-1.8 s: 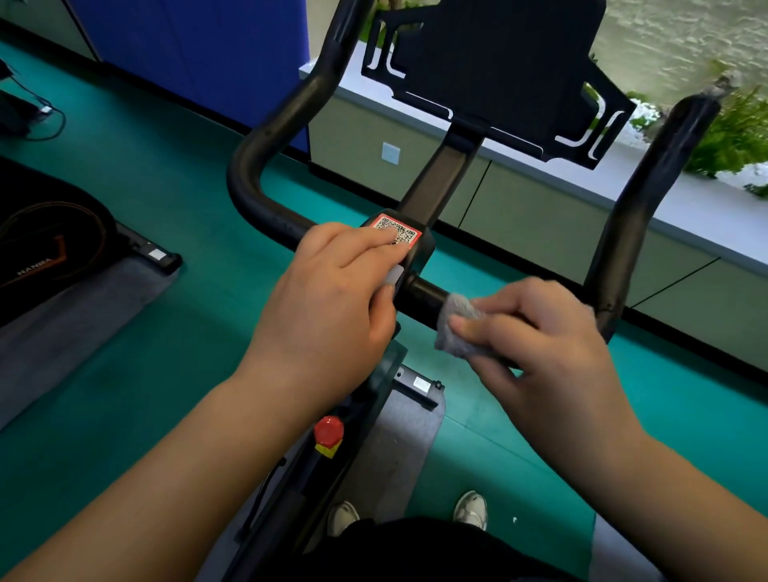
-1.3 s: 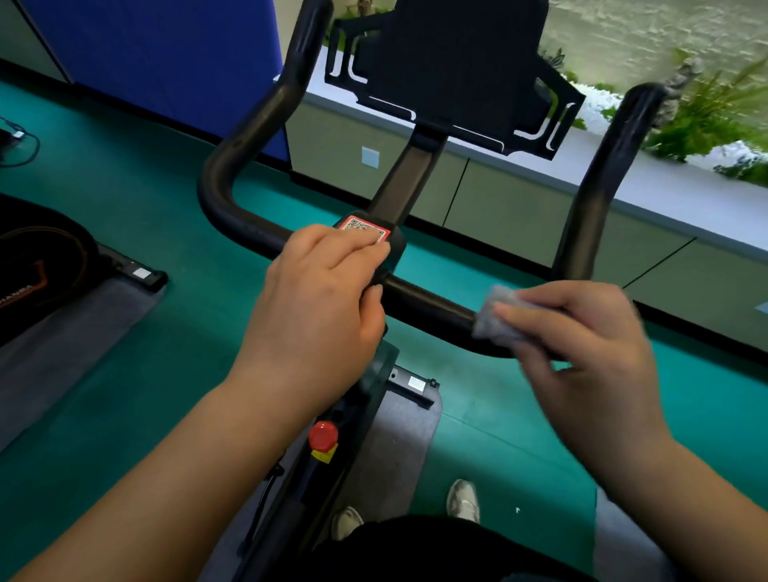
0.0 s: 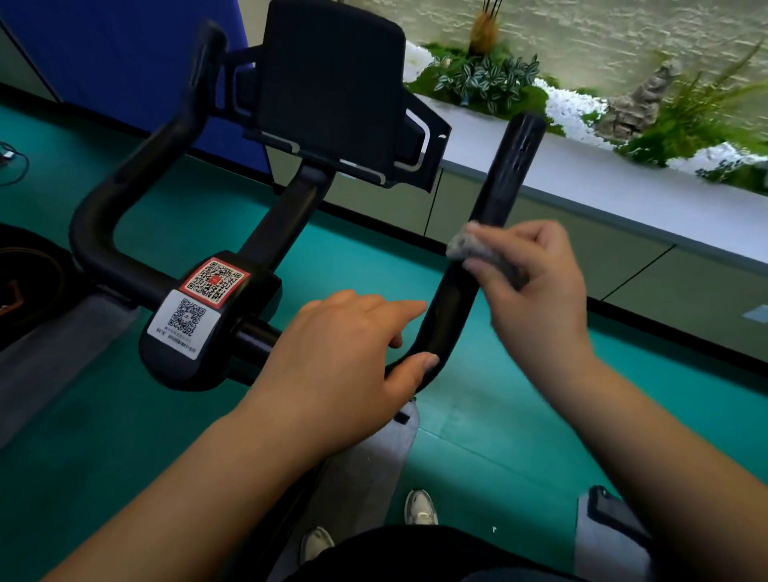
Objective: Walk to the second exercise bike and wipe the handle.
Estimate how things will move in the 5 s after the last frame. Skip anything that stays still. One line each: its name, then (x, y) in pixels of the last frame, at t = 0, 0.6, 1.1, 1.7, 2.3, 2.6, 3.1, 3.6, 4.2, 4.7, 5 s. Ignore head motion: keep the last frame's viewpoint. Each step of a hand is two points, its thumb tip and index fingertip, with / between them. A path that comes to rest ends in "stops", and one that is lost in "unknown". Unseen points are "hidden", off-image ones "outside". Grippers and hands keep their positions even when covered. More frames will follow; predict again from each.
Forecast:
grey cleaning cloth: (473, 248) (478, 253) (493, 185) (525, 123) (498, 193) (503, 120) (487, 140) (467, 193) (452, 219) (431, 269) (402, 335)
left hand: (441, 351)/(433, 295) (463, 314)/(456, 260) (482, 284)/(464, 243) (488, 262)/(478, 218) (487, 262)/(474, 219) (484, 262)/(471, 223) (466, 262)/(453, 230) (413, 249)/(404, 229) (368, 250)/(362, 230) (320, 250)/(321, 236) (265, 252)/(269, 236)
right hand: (470, 259)/(471, 223) (484, 261)/(483, 229) (499, 186)/(498, 159) (525, 130)/(526, 98) (506, 195)/(499, 170) (511, 117)/(490, 113) (488, 137)/(463, 142) (460, 185)/(446, 187) (445, 223)/(450, 216) (418, 267)/(424, 267) (381, 334)/(398, 330)

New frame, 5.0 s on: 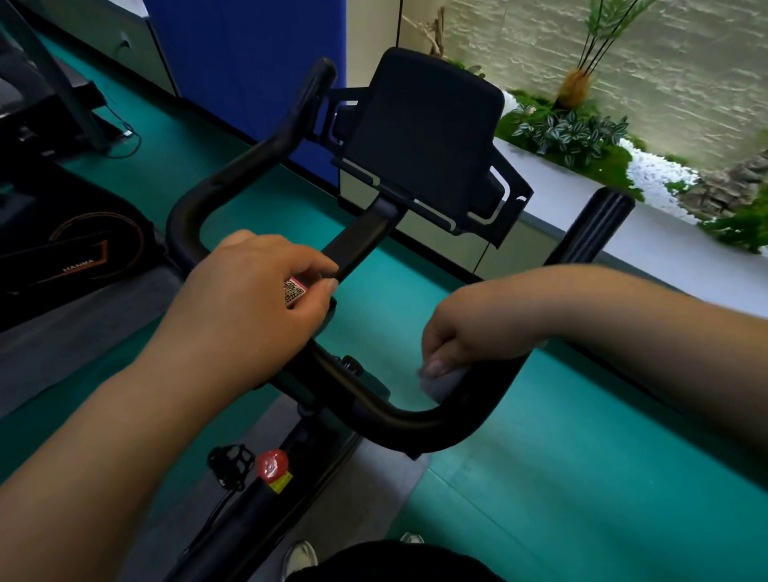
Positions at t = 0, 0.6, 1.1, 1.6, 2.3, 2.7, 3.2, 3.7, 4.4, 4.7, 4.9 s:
grey cleaning cloth: (439, 382) (432, 390) (373, 372) (322, 338) (330, 371) (342, 427) (431, 472) (431, 469) (528, 370) (525, 373) (539, 347)
left hand: (329, 276)/(335, 261) (268, 289)/(282, 274) (255, 292)/(270, 277) (263, 294)/(279, 281) (272, 303)/(283, 286) (279, 320)/(299, 292) (310, 313)/(326, 304) (320, 316)/(331, 312) (365, 319)/(379, 309) (471, 383)/(492, 329) (509, 370)/(522, 303)
right hand: (419, 376)/(436, 375) (404, 379)/(444, 378) (326, 319)/(343, 338) (317, 301)/(330, 346) (314, 383)/(317, 356) (345, 442)/(351, 412) (481, 442)/(481, 446) (477, 440)/(476, 445) (550, 342)/(557, 342) (547, 341)/(549, 341) (557, 321)/(559, 324)

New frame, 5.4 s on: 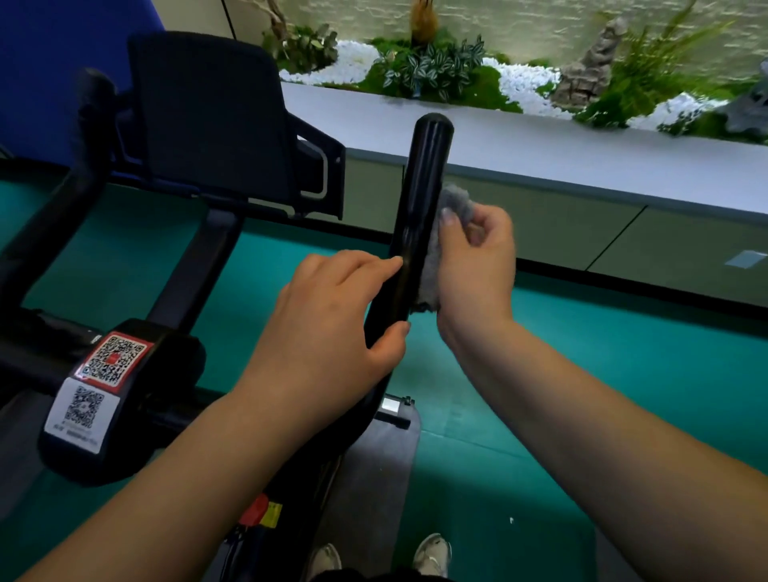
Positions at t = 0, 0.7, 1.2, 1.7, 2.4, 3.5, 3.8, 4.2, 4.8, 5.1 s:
grey cleaning cloth: (437, 240) (419, 318) (392, 404) (362, 455) (270, 473) (202, 458) (313, 474) (330, 417) (316, 429) (334, 449)
left hand: (403, 320)/(393, 258) (403, 315)/(398, 260) (343, 360)/(355, 319) (174, 356)/(189, 335) (144, 354)/(170, 325) (137, 357)/(163, 326) (141, 355)/(165, 326) (139, 354)/(165, 324) (142, 358)/(166, 325) (223, 387)/(241, 349)
right hand: (443, 214)/(450, 215) (425, 280)/(431, 281) (402, 350)/(412, 357) (394, 406)/(396, 405) (299, 461)/(304, 448) (220, 455)/(238, 426) (341, 460)/(355, 442) (318, 419)/(330, 377) (307, 429)/(314, 383) (330, 459)/(329, 406)

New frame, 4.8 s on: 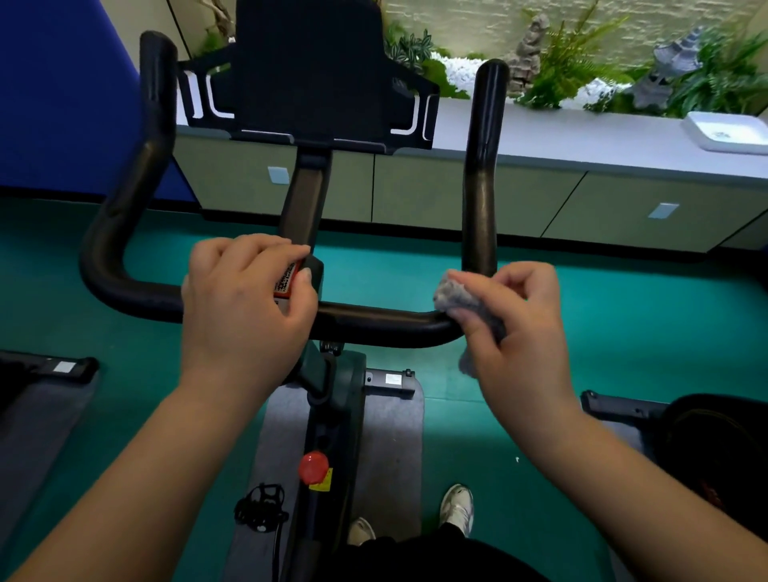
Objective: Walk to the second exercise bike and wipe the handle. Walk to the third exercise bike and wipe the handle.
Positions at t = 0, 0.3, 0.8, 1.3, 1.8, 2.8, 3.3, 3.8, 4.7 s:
grey cleaning cloth: (462, 302) (480, 314) (677, 269) (684, 230) (633, 144) (418, 63) (309, 79) (184, 70) (0, 169)
left hand: (300, 269)/(300, 248) (387, 276)/(379, 255) (627, 295)/(606, 267) (610, 281)/(598, 250) (573, 194)/(560, 176) (413, 135)/(393, 128) (326, 143)/(303, 139) (231, 143)/(205, 145) (93, 207)/(55, 221)
right hand: (455, 304)/(453, 268) (479, 322)/(468, 284) (673, 273)/(659, 261) (683, 233)/(672, 229) (632, 144)/(627, 145) (418, 64)/(415, 69) (311, 78)/(310, 86) (186, 71)/(189, 74) outside

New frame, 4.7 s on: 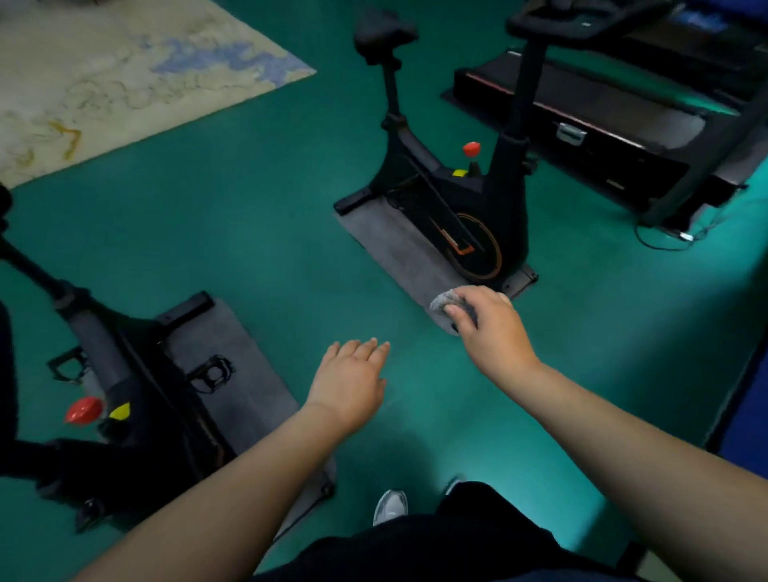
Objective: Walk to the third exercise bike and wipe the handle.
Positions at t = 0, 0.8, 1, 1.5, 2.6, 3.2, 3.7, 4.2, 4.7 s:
grey cleaning cloth: (448, 307) (276, 212) (215, 213) (84, 227) outside outside outside outside outside
left hand: (386, 372)/(387, 332) (278, 292)/(248, 273) (234, 295)/(200, 283) (148, 293)/(107, 294) (23, 450)/outside outside outside outside outside
right hand: (449, 306)/(448, 300) (280, 215)/(275, 220) (220, 214)/(215, 218) (88, 224)/(82, 230) outside outside outside outside outside

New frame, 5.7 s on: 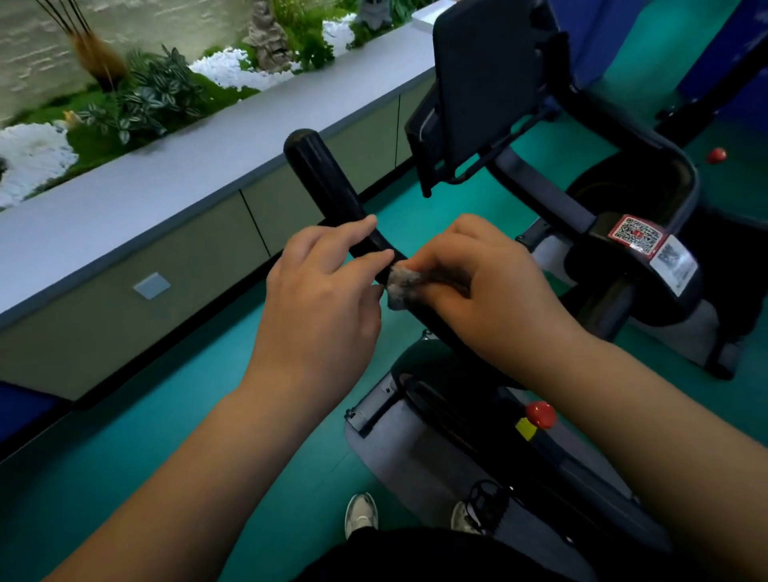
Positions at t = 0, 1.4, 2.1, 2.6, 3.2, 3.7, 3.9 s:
grey cleaning cloth: (404, 286) (628, 296) (595, 329) (588, 300) (559, 303) (558, 316) (560, 313)
left hand: (370, 289)/(381, 254) (491, 331)/(491, 301) (471, 316)/(475, 293) (452, 320)/(461, 295) (443, 293)/(450, 275) (458, 288)/(467, 275) (450, 285)/(460, 272)
right hand: (411, 291)/(408, 273) (624, 305)/(612, 285) (606, 327)/(592, 310) (601, 297)/(585, 292) (559, 300)/(538, 298) (572, 310)/(541, 314) (563, 299)/(537, 306)

